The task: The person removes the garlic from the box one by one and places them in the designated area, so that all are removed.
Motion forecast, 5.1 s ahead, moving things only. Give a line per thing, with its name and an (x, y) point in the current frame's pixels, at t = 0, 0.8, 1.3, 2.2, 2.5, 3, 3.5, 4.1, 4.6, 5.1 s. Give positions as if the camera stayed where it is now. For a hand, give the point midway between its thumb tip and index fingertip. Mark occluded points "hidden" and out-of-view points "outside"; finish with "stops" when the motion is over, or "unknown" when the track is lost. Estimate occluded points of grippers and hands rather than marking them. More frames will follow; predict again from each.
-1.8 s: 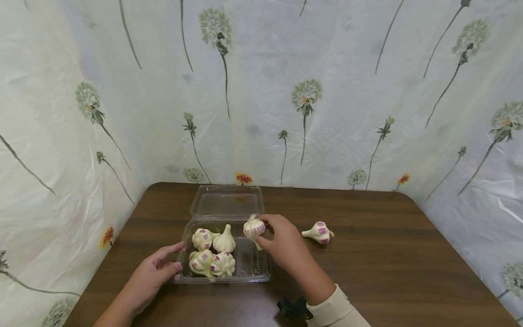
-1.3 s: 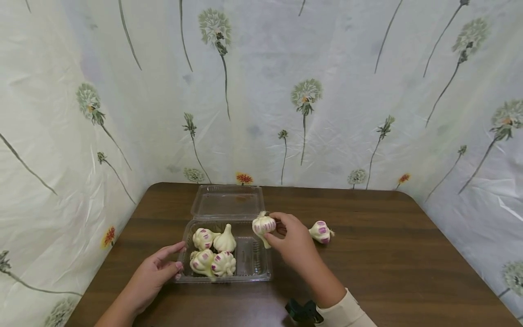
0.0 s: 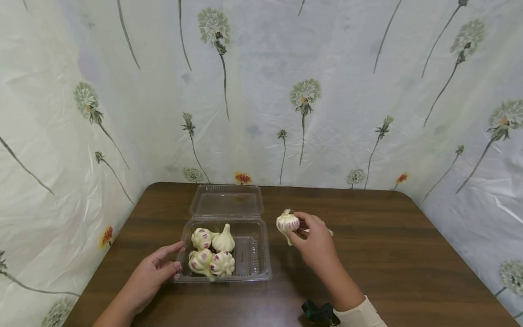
garlic bulb with purple streaks: (287, 223) (307, 220) (323, 220) (340, 223) (340, 226) (341, 229) stops
right hand: (299, 222) (319, 218) (334, 217) (351, 220) (351, 222) (352, 226) (353, 227) (355, 224) (344, 218) (301, 224)

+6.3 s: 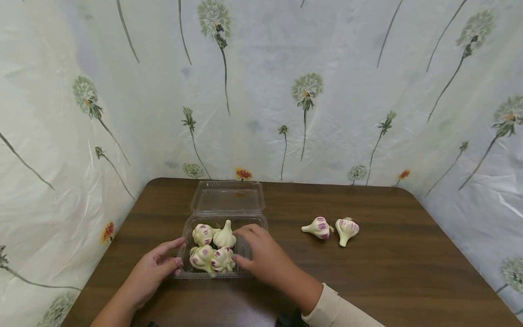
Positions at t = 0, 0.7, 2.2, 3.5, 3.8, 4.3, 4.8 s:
garlic bulb with purple streaks: (223, 260) (223, 260) (222, 259) (223, 255) (226, 254) (233, 251) (238, 242)
right hand: (244, 242) (236, 241) (230, 257) (232, 252) (236, 252) (242, 246) (248, 238)

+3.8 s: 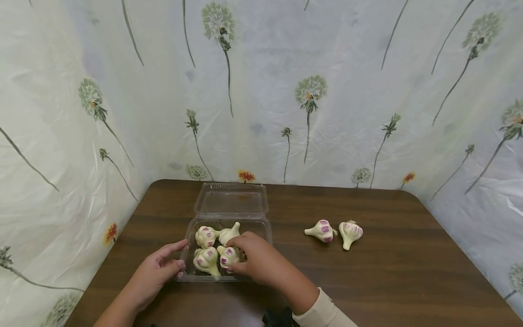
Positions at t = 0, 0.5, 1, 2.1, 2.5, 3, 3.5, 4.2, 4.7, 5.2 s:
garlic bulb with purple streaks: (229, 257) (236, 254) (241, 245) (269, 234) (283, 231) (298, 228) (311, 229) (330, 228) (345, 226) (359, 227)
right hand: (239, 255) (244, 249) (251, 241) (279, 231) (291, 228) (307, 227) (318, 228) (338, 225) (354, 222) (369, 222)

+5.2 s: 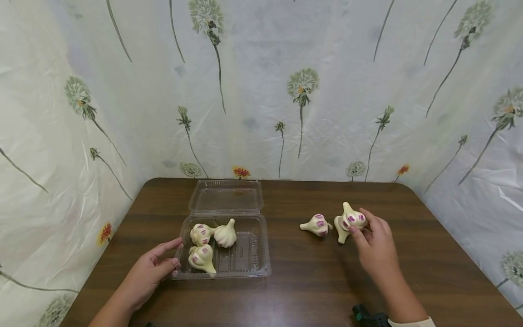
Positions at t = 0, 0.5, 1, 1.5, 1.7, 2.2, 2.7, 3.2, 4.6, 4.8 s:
garlic bulb with purple streaks: (353, 220) (366, 222) (368, 229) (364, 234) stops
right hand: (363, 214) (376, 217) (378, 221) (373, 226) (371, 227) (371, 226) (371, 225) (379, 220) (315, 229) (303, 230)

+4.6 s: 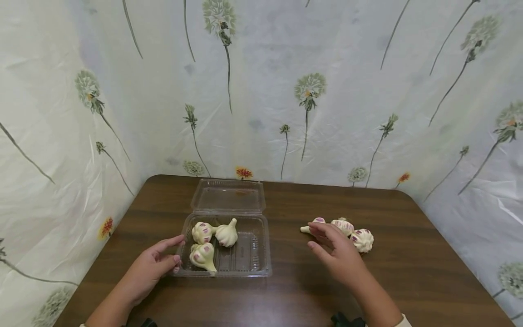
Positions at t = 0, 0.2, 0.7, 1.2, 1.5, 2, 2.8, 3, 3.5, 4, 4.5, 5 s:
right hand: (316, 231) (305, 232) (274, 238) (262, 238) (254, 239) (242, 243) (227, 245) (224, 247) (218, 249) (215, 251) stops

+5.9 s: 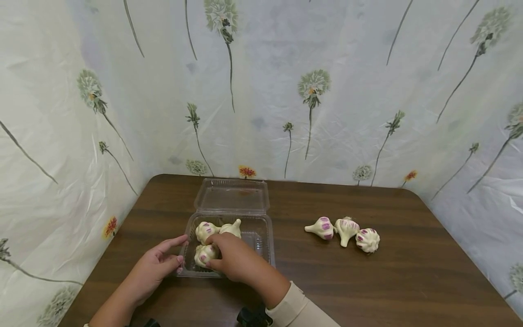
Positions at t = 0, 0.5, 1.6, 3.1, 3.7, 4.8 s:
garlic bulb with purple streaks: (206, 256) (209, 253) (217, 251) (242, 229) (259, 224) (279, 222)
right hand: (218, 251) (220, 247) (229, 247) (255, 227) (272, 223) (289, 222)

